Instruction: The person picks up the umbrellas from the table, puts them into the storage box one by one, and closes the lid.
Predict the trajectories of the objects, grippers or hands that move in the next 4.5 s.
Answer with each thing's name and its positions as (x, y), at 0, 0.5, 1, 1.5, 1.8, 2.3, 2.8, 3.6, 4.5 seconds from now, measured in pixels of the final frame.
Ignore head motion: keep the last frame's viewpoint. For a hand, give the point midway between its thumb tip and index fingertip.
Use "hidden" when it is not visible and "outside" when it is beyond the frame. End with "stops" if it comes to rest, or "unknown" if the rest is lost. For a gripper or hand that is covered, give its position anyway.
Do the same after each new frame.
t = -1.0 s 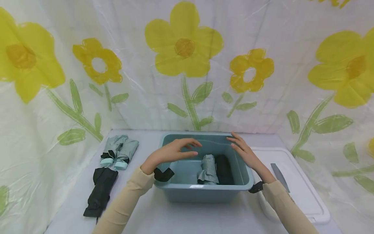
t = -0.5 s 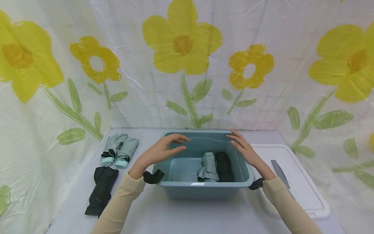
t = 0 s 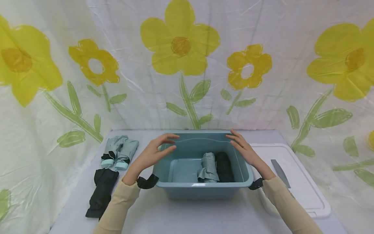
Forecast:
left hand: (175, 143) (166, 146) (159, 148) (150, 153) (144, 158) (130, 168) (118, 175) (111, 183) (114, 177)

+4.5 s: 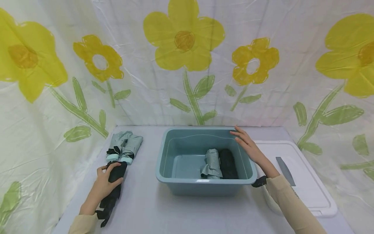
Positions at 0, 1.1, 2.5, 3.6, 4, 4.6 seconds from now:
black folded umbrella: (113, 187) (127, 171) (150, 153) (168, 145) (177, 145) (187, 145)
left hand: (118, 172) (131, 160) (151, 141) (170, 131) (181, 133) (191, 135)

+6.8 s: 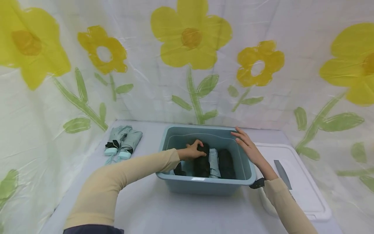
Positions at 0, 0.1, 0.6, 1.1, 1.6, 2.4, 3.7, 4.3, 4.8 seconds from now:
left hand: (202, 151) (201, 151) (200, 156) (202, 155) (199, 149) (183, 133) (155, 137) (147, 144) (143, 148)

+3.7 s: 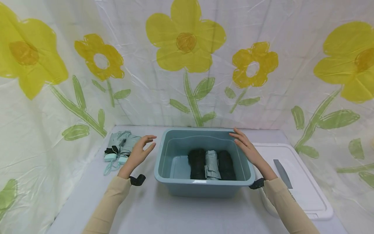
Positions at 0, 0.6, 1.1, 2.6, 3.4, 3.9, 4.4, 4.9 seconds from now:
light blue folded umbrella: (129, 148) (129, 148) (129, 148) (130, 149) (133, 151) (135, 153) (139, 154) (142, 152)
left hand: (153, 141) (146, 148) (142, 152) (135, 148) (137, 149) (138, 149) (141, 148) (144, 147)

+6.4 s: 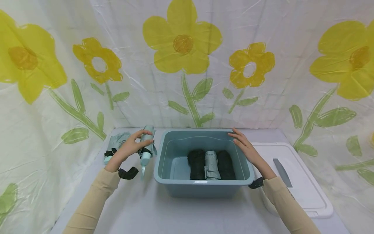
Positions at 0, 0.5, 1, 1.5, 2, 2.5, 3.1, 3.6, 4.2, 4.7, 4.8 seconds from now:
light blue folded umbrella: (147, 144) (154, 140) (162, 141) (169, 144) (175, 146) (179, 149) (184, 153) (186, 157) (187, 162) stops
left hand: (150, 138) (157, 133) (165, 134) (173, 137) (178, 139) (183, 143) (188, 146) (190, 150) (191, 156) (190, 158) (190, 159)

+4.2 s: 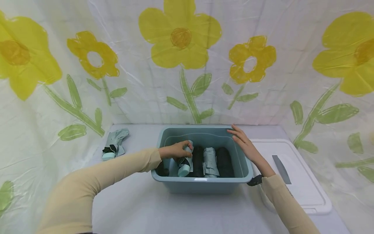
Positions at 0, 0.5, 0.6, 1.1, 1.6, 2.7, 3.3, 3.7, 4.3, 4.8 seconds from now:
left hand: (190, 153) (188, 156) (188, 156) (188, 158) (188, 154) (182, 135) (160, 129) (145, 133) (135, 140) (129, 142)

